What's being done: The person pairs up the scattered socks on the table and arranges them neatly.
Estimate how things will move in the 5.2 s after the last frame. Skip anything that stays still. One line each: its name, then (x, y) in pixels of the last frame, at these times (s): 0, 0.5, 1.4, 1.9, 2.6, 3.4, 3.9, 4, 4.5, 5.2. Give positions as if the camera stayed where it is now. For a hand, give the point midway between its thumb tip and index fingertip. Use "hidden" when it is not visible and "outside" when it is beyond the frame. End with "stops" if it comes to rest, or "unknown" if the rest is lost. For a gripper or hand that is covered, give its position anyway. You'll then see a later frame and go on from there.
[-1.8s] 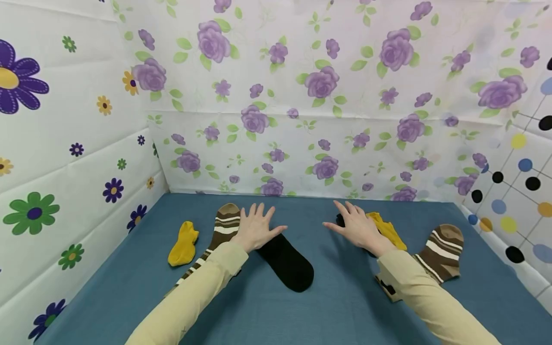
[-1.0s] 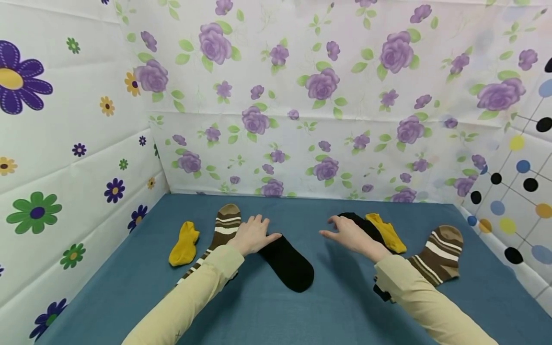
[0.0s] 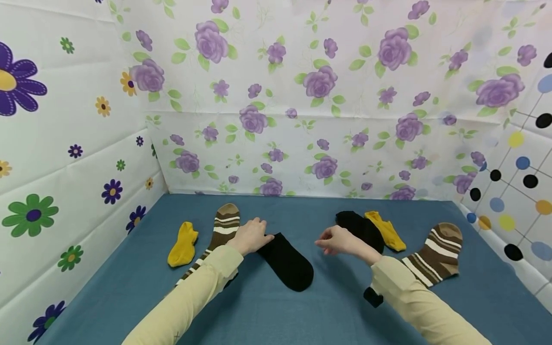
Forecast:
black ankle sock: (285, 261) (285, 261) (285, 261) (286, 262) (289, 260) (295, 253) (298, 251) (298, 250) (301, 248) (303, 245)
left hand: (266, 231) (267, 233) (267, 235) (266, 236) (263, 241) (268, 239) (270, 239) (271, 239) (273, 238) (276, 236)
right hand: (313, 241) (310, 253) (307, 263) (306, 269) (309, 255) (315, 242) (319, 238) (320, 237) (322, 235) (324, 232)

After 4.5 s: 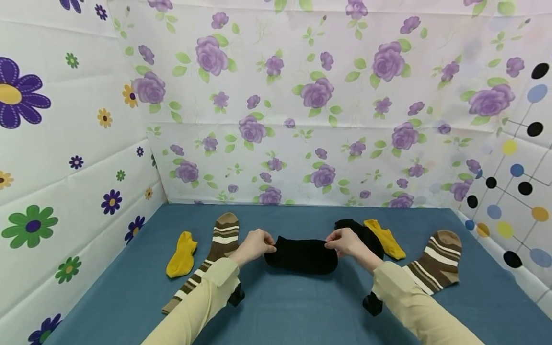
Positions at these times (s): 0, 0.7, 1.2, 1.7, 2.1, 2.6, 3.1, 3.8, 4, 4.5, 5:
black ankle sock: (301, 256) (303, 253) (303, 248) (307, 244) (307, 241) (305, 243) (306, 245) (305, 246) (305, 247) stops
left hand: (273, 246) (276, 244) (276, 240) (279, 237) (279, 236) (278, 238) (278, 240) (278, 243) (277, 242) (274, 239) (278, 237)
right hand: (321, 242) (323, 240) (324, 235) (326, 232) (326, 230) (325, 230) (325, 233) (325, 237) (325, 237) (329, 236) (339, 231)

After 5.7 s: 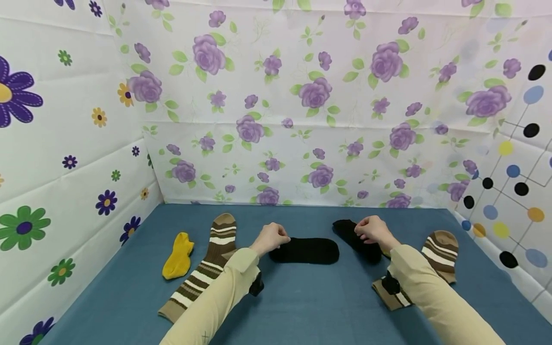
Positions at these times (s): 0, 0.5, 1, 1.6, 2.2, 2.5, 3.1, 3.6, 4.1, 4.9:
black ankle sock: (357, 241) (357, 241) (357, 241) (357, 241) (357, 241) (345, 234) (339, 234) (339, 234) (342, 232) (343, 236)
left hand: (286, 238) (293, 240) (302, 240) (311, 243) (314, 245) (313, 245) (320, 249) (338, 256) (345, 257) (349, 260)
right hand: (351, 228) (362, 233) (369, 235) (374, 237) (370, 240) (366, 242) (365, 245) (366, 249) (364, 251) (364, 253)

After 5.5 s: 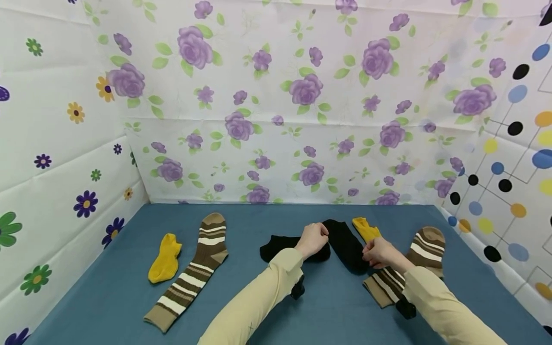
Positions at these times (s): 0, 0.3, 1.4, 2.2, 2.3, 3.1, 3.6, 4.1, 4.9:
left hand: (323, 234) (320, 230) (320, 227) (323, 225) (322, 222) (321, 228) (317, 227) (318, 224) (309, 223)
right hand: (358, 254) (358, 255) (358, 256) (358, 257) (358, 256) (358, 257) (357, 252) (357, 245) (351, 234)

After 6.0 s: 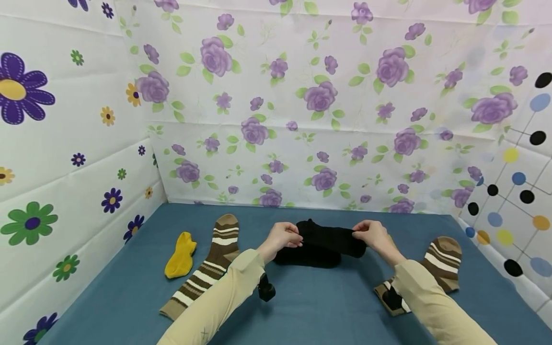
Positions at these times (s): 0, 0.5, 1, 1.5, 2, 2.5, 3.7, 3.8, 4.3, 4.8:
black ankle sock: (330, 240) (323, 240) (314, 242) (309, 246) (307, 248) stops
left hand: (297, 234) (291, 238) (283, 242) (278, 247) (276, 250) (276, 251) (276, 240) (281, 240) (290, 245) (287, 257)
right hand: (348, 231) (342, 230) (331, 229) (325, 233) (323, 236) (323, 239) (321, 235) (318, 235) (316, 248) (319, 256)

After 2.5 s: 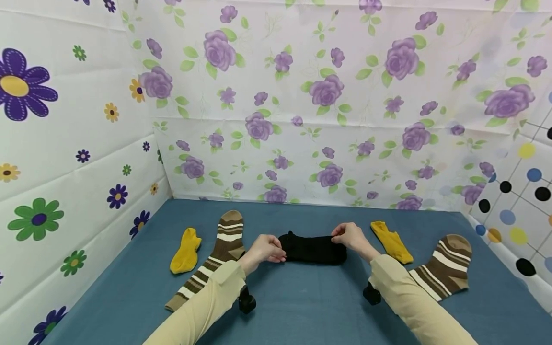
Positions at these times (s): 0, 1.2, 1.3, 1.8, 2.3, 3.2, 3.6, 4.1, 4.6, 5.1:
black ankle sock: (311, 247) (311, 250) (311, 250) (312, 250) (312, 250) (312, 247) (312, 243) (312, 237) (312, 232) (311, 228)
left hand: (281, 248) (280, 238) (286, 237) (295, 242) (292, 254) (291, 251) (291, 247) (292, 243) (294, 238) (295, 235)
right hand: (328, 236) (326, 232) (323, 233) (321, 245) (323, 254) (324, 252) (324, 248) (322, 242) (319, 238) (318, 234)

